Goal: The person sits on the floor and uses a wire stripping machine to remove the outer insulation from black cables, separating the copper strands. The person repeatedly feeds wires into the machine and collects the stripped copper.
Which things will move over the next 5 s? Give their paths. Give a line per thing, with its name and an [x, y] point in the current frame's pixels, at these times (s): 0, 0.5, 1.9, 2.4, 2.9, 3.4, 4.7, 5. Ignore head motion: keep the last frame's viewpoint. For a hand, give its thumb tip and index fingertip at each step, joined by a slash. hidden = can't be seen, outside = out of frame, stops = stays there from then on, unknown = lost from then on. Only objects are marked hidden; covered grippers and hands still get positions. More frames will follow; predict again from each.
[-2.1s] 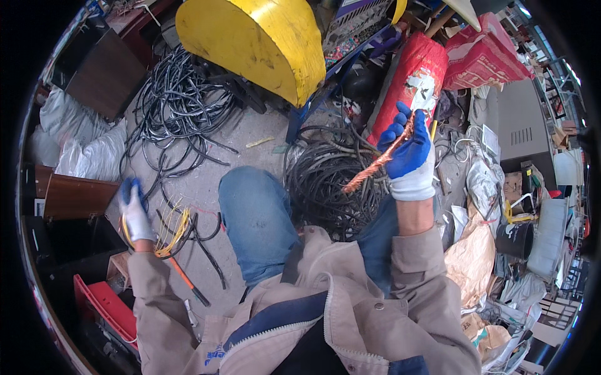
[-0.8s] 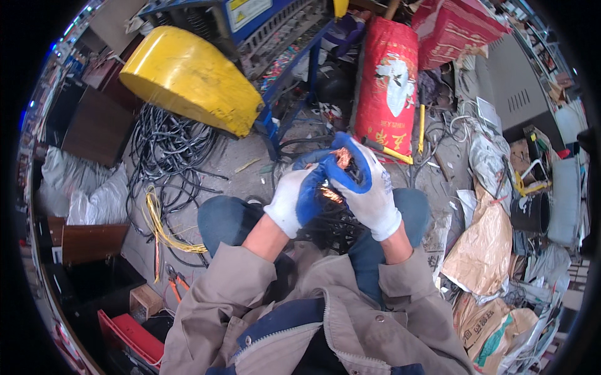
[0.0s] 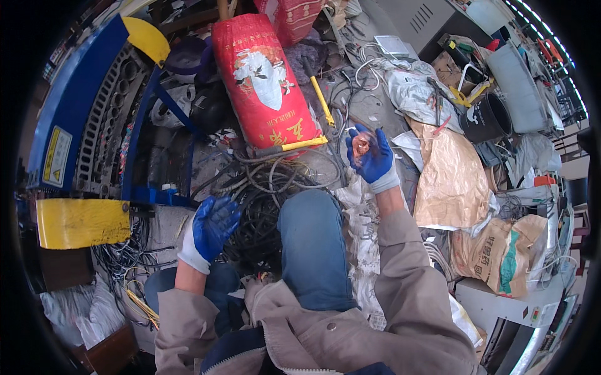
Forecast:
black cable: hidden hidden [378, 123] [366, 179] [283, 177] [244, 93] [184, 140] [185, 139]
left hand: [206, 201]/[224, 196] [233, 221]/[242, 219] [241, 228]/[226, 221] [241, 222]/[236, 216] [238, 190]/[240, 195] [185, 165]/[169, 131] [161, 107]/[170, 105] [163, 113]/[170, 108]
right hand: [381, 131]/[357, 126] [348, 141]/[346, 149] [398, 126]/[399, 132] [389, 188]/[391, 189] [296, 154]/[298, 139] [321, 118]/[303, 119] [221, 167]/[216, 181] [219, 162]/[214, 178]

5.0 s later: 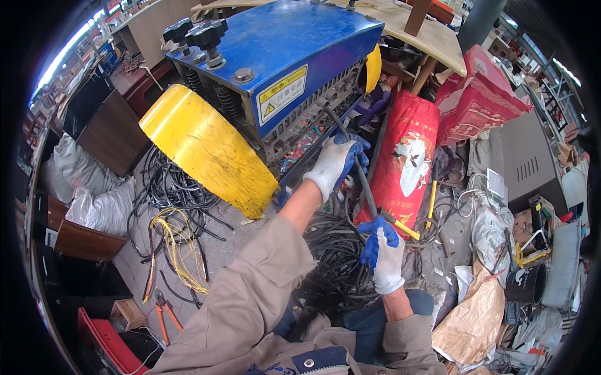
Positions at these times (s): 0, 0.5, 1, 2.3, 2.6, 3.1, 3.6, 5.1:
black cable: [364, 183] [364, 181] [336, 133] hidden hidden hidden hidden hidden
black cable: hidden hidden hidden hidden hidden [353, 224] [356, 200] [337, 131]
left hand: [359, 145]/[366, 146] [357, 147]/[364, 147] [347, 138]/[353, 140] [379, 209]/[374, 194] [311, 166]/[331, 165] [344, 206]/[339, 208] [357, 171]/[366, 164] [351, 151]/[348, 153]
right hand: [380, 223]/[364, 229] [384, 223]/[368, 229] [353, 170]/[349, 170] [346, 236]/[352, 226] [323, 285]/[336, 277] [358, 231]/[358, 228] [364, 238]/[364, 232] [352, 157]/[350, 154]

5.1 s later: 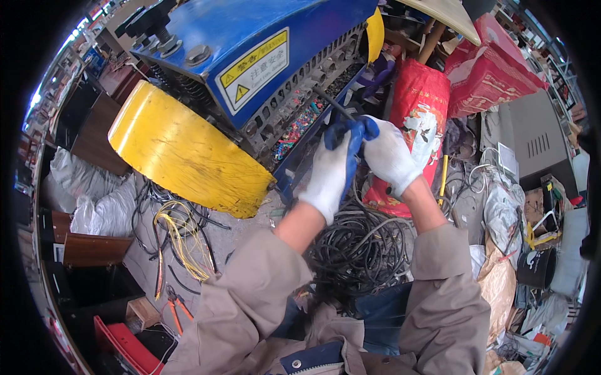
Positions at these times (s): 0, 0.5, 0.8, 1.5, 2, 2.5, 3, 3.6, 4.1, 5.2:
tangled pile of black cables: [357, 248] [357, 248] [357, 248] [357, 248] [360, 251] [407, 242] [383, 236] [381, 275] stops
black cable: hidden hidden hidden hidden [405, 216] [468, 196] [483, 243] [505, 171] [438, 235] [389, 218]
left hand: [356, 130]/[352, 131] [438, 224]/[431, 202] [428, 238]/[419, 230] [405, 210]/[403, 192] [341, 225]/[336, 219] [386, 217]/[372, 186] [356, 209]/[347, 212] [419, 186]/[423, 154] [479, 190]/[471, 194] [361, 104]/[372, 111]
right hand: [358, 136]/[355, 133] [316, 236]/[329, 215] [321, 224]/[333, 206] [353, 226]/[358, 211] [427, 236]/[423, 239] [488, 223]/[481, 217] [536, 221]/[525, 207] [507, 275]/[484, 285] [435, 250]/[419, 263] [406, 291]/[396, 300]

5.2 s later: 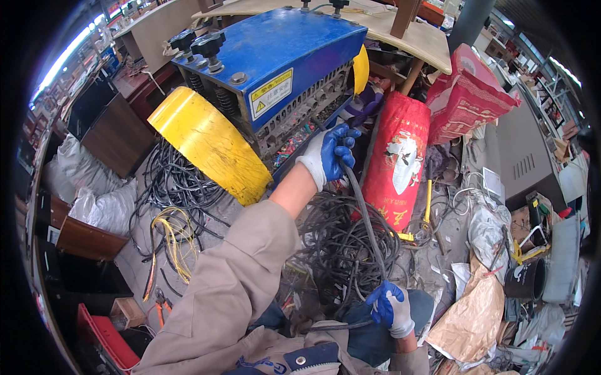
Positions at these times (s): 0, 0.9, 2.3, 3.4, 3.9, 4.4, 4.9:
black cable: [366, 220] [328, 136] hidden hidden hidden hidden hidden
black cable: hidden hidden [364, 238] [363, 145] [341, 172] [318, 123] [327, 124]
left hand: [345, 127]/[354, 133] [343, 207]/[346, 205] [315, 226]/[292, 219] [333, 131]/[361, 139] [338, 143]/[340, 133] [329, 159]/[342, 161] [335, 165]/[337, 159]
right hand: [385, 289]/[376, 299] [340, 158]/[336, 161] [370, 247]/[379, 237] [373, 193]/[359, 188] [349, 203]/[332, 205] [328, 139]/[325, 143] [352, 154]/[355, 140]

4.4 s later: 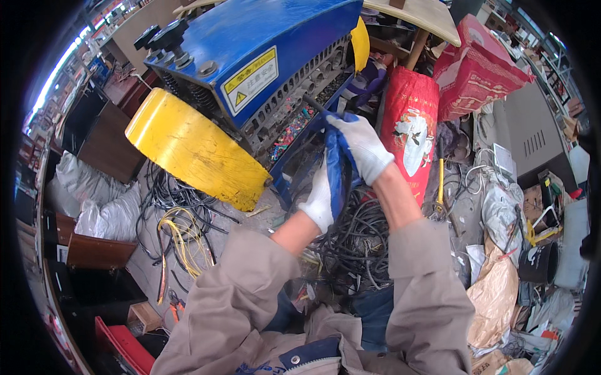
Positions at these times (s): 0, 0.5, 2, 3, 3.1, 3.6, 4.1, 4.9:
black cable: hidden hidden [394, 192] [370, 161] [366, 150] [360, 132] [344, 115] hidden
left hand: [333, 147]/[347, 146] [340, 154]/[341, 146] [353, 146]/[366, 144] [353, 113]/[364, 118] [359, 119]/[371, 124] [359, 145]/[371, 143] [397, 227]/[396, 220] [387, 252]/[383, 239]
right hand: [330, 124]/[327, 128] [358, 138]/[360, 123] [488, 209]/[475, 209] [445, 152]/[428, 148] [436, 134]/[418, 130] [397, 115]/[384, 117] [425, 188]/[419, 188] [341, 200]/[340, 206]

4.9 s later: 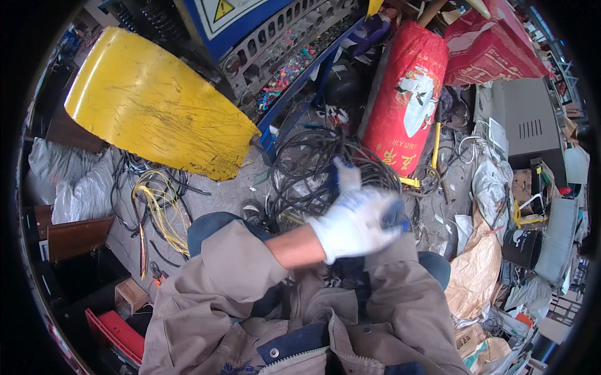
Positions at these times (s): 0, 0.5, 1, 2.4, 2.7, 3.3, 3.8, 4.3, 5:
black cable: hidden [382, 179] [447, 208] [365, 137] [367, 135] [360, 87] [355, 84] hidden hidden
left hand: [396, 227]/[389, 210] [350, 87]/[392, 104] [365, 100]/[375, 107] [352, 52]/[361, 64] [352, 50]/[361, 60] [382, 115]/[384, 117] [380, 119]/[393, 126] [335, 100]/[352, 96] [353, 89]/[392, 113]
right hand: [334, 157]/[331, 164] [369, 230]/[360, 224] [383, 270]/[379, 248] [374, 194]/[353, 213] [379, 187]/[353, 206] [365, 155]/[367, 152] [391, 159]/[398, 148] [340, 135]/[343, 115] [431, 241]/[437, 221]

